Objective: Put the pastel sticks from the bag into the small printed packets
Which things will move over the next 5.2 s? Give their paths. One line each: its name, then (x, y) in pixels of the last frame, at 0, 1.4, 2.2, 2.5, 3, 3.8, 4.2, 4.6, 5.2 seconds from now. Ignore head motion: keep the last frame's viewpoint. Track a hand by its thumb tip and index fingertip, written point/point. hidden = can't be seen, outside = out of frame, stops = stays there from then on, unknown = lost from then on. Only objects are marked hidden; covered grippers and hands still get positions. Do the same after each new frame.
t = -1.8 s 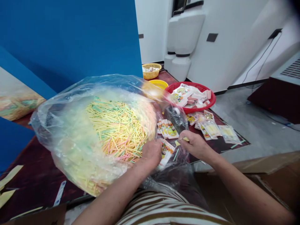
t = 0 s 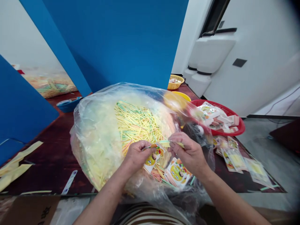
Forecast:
small printed packet: (153, 160) (176, 150) (185, 143) stops
small bunch of pastel sticks: hidden hidden hidden hidden (137, 125) (139, 136) (134, 138) (153, 136) (189, 153)
left hand: (156, 150)/(153, 153) (162, 161)/(166, 151) (143, 154)/(147, 157) (137, 131)/(136, 127) (132, 115)/(132, 118) (140, 123)/(141, 129) (135, 126)/(135, 131) (156, 131)/(159, 137) unknown
right hand: (174, 145)/(170, 145) (186, 149)/(179, 139) (141, 129)/(139, 127) (146, 122)/(144, 121) (138, 132)/(135, 130) (143, 119)/(143, 125) (142, 120)/(143, 117) (156, 143)/(153, 144) (191, 153)/(188, 157)

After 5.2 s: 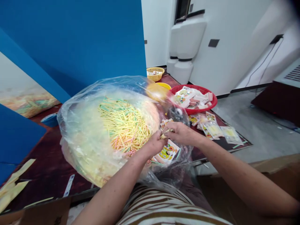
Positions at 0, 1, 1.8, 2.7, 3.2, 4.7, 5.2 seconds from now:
small printed packet: (167, 152) (169, 152) (135, 139) (128, 138) (134, 137) (147, 135) hidden
small bunch of pastel sticks: (165, 134) (176, 124) hidden hidden (151, 124) hidden hidden
right hand: (166, 133)/(165, 137) (170, 126)/(170, 126) (156, 128)/(156, 131) (164, 139)/(162, 145) (154, 123)/(153, 126) (156, 135)/(148, 125) (137, 127)/(135, 127)

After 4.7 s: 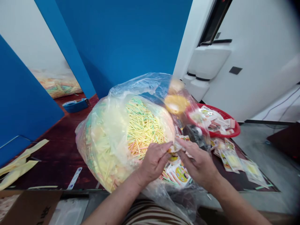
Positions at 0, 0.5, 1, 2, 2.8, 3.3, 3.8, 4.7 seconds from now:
small printed packet: (176, 148) hidden hidden hidden hidden hidden (191, 144) (191, 144)
small printed packet: (180, 173) (180, 173) (180, 173) (180, 173) (180, 173) (180, 173) (180, 173) (188, 169)
small bunch of pastel sticks: hidden hidden hidden (145, 123) (154, 137) (158, 144) (189, 154) (198, 163)
left hand: (167, 155)/(171, 145) (160, 167)/(155, 172) (127, 143)/(128, 144) (146, 115)/(145, 118) (164, 136)/(158, 139) (167, 136)/(168, 134) (191, 165)/(191, 162) (185, 162)/(184, 162)
right hand: (186, 152)/(180, 138) (157, 135)/(154, 134) (142, 141)/(143, 137) (145, 130)/(142, 130) (154, 126)/(155, 130) (156, 149)/(152, 124) (190, 155)/(186, 158) (200, 163)/(199, 170)

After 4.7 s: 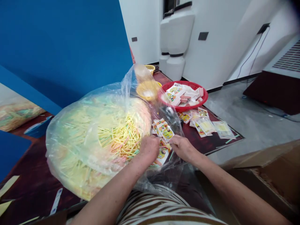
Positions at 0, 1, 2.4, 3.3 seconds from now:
large clear plastic bag of pastel sticks: (105, 139) (105, 139) (98, 151) (96, 149)
small printed packet: (163, 152) (149, 139) hidden hidden
small bunch of pastel sticks: (171, 142) (153, 138) hidden hidden
left hand: (160, 146)/(158, 147) (147, 142)/(148, 148) unknown
right hand: (172, 142)/(172, 148) (161, 143)/(153, 145) (102, 111)/(104, 114) (115, 120)/(114, 121)

